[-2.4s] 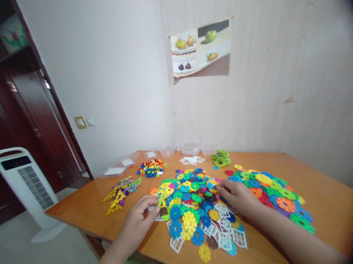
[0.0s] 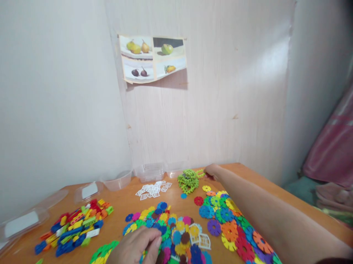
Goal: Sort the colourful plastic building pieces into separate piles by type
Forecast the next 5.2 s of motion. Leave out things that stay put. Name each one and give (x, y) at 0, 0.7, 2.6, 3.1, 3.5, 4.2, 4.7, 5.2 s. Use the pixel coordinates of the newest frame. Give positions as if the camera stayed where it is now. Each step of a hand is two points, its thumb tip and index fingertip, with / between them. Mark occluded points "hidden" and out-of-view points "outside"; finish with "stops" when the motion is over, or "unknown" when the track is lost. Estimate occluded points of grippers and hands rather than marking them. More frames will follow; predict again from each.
yellow flower disc: hidden hidden (139, 252) (139, 252) (138, 250) (152, 247) (196, 223) (226, 201)

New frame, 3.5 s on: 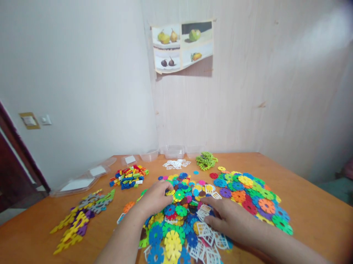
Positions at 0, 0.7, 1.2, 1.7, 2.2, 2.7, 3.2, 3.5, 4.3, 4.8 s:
yellow flower disc: (170, 192) (180, 189) (211, 183) (239, 177) hidden hidden hidden hidden hidden hidden
light blue flower disc: hidden hidden hidden hidden hidden hidden hidden hidden (206, 186) (238, 175)
left hand: (171, 197)/(173, 194) (181, 183)/(182, 188) (192, 191)/(191, 186) (176, 183)/(176, 184) (169, 201)/(173, 197) (167, 192)/(169, 194) (166, 191)/(168, 193) (162, 188)/(165, 189) (189, 188)/(189, 189) (177, 180)/(176, 183)
right hand: (210, 219)/(200, 202) (205, 205)/(199, 197) (217, 184)/(219, 193) (240, 175)/(239, 171) (231, 177)/(227, 173) (218, 193)/(214, 192) (211, 190)/(207, 187) (210, 192)/(206, 189) (213, 186)/(208, 183) (239, 174)/(237, 173)

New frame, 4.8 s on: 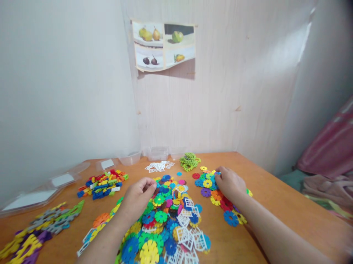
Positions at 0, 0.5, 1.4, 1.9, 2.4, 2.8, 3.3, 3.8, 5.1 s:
green flower disc: (159, 199) (159, 199) (170, 205) (176, 208) (213, 175) (213, 178) hidden hidden hidden
yellow flower disc: hidden hidden hidden hidden (157, 203) (157, 203) (157, 201) (158, 192) (214, 176)
left hand: (157, 185)/(156, 188) (154, 193)/(156, 192) (151, 194)/(153, 197) (174, 203)/(176, 201) (161, 189)/(161, 188) (158, 191)/(157, 192) (156, 207)/(159, 204) (158, 190)/(158, 197) (151, 191)/(151, 190)
right hand: (218, 173)/(217, 173) (206, 182)/(204, 183) (194, 196)/(191, 199) (184, 207)/(179, 206) (218, 172)/(219, 180) (221, 174)/(223, 179) (209, 177)/(210, 183) (197, 192)/(193, 187) (218, 174)/(218, 173)

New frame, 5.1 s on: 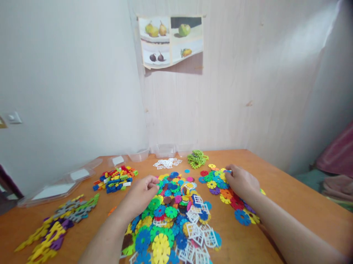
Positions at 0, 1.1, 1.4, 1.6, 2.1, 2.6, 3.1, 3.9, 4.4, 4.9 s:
green flower disc: hidden (155, 188) (178, 198) (184, 202) (226, 175) (227, 174) hidden hidden hidden hidden
white lattice window piece: hidden hidden hidden hidden (197, 199) (197, 199) (194, 203) (179, 179) (173, 170) (169, 163)
left hand: (160, 187)/(160, 185) (151, 186)/(153, 188) (174, 190)/(174, 189) (181, 195)/(180, 192) (160, 175)/(158, 176) (157, 176)/(156, 179) (149, 179)/(148, 182) (155, 188)/(155, 189) stops
right hand: (228, 171)/(227, 170) (206, 184)/(201, 180) (186, 213)/(181, 191) (188, 212)/(183, 197) (226, 177)/(231, 174) (207, 193)/(205, 192) (198, 205)/(201, 204) (183, 178)/(186, 181) unknown

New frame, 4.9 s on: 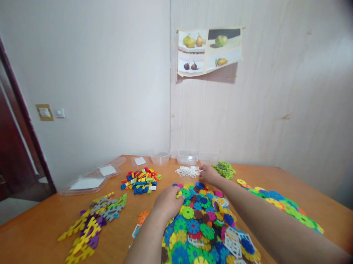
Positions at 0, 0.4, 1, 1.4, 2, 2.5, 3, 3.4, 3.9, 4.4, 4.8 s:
small light blue disc: (213, 183) (213, 183) (213, 183) (207, 188) stops
small red building block: hidden hidden hidden hidden hidden hidden hidden hidden hidden (215, 201) (206, 197)
left hand: (183, 196)/(182, 195) (184, 195)/(183, 192) (184, 196)/(182, 196) (184, 196)/(182, 198) (185, 197)/(183, 197) (185, 198)/(184, 196) (184, 197)/(183, 197) (181, 197)/(183, 195) (184, 197)/(185, 195) (194, 194)/(195, 189) (206, 201)/(205, 201)

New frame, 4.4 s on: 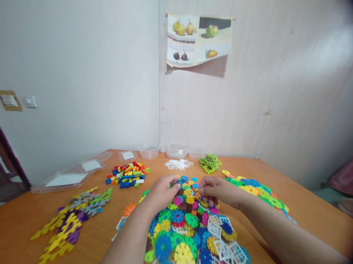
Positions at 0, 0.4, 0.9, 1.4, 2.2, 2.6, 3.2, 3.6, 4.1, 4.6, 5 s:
small red building block: (200, 191) (191, 187) (157, 174) (134, 163) hidden hidden hidden hidden hidden hidden hidden
left hand: (180, 185)/(181, 180) (190, 191)/(190, 191) (163, 174)/(163, 174) (139, 164)/(139, 165) (130, 169)/(132, 168) (141, 181)/(135, 162) (146, 180)/(139, 161) (148, 175)/(139, 160) (148, 174)/(138, 159) (139, 167)/(134, 161) (129, 174)/(133, 179)
right hand: (199, 192)/(201, 192) (192, 186)/(195, 188) (212, 175)/(212, 177) (208, 177)/(208, 178) (207, 177)/(207, 178) stops

